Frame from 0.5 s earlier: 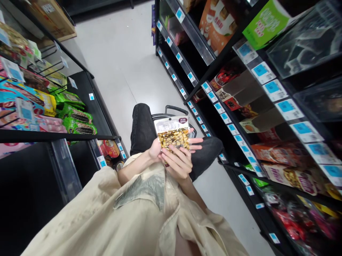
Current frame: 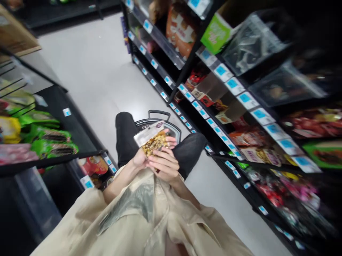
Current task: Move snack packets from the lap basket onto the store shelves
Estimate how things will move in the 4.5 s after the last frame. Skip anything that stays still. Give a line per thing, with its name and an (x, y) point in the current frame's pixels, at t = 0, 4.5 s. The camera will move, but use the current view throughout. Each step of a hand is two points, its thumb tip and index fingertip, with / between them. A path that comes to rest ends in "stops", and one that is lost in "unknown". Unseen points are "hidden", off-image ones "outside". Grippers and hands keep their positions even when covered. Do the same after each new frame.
clear nut snack packet with white top: (153, 140) (266, 154)
left hand: (157, 141)/(161, 139) (145, 155)/(148, 154)
right hand: (148, 165)/(147, 164) (260, 153)/(261, 156)

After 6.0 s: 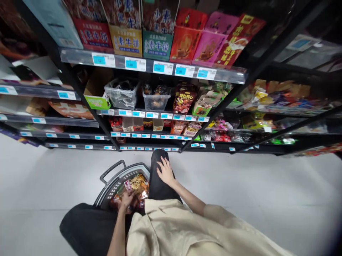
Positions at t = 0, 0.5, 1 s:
clear nut snack packet with white top: (135, 185) (131, 185) (127, 190)
left hand: (134, 192)/(135, 191) (127, 191)/(127, 192) (126, 197)/(123, 190)
right hand: (158, 169)/(156, 162) (137, 188)/(135, 175) unknown

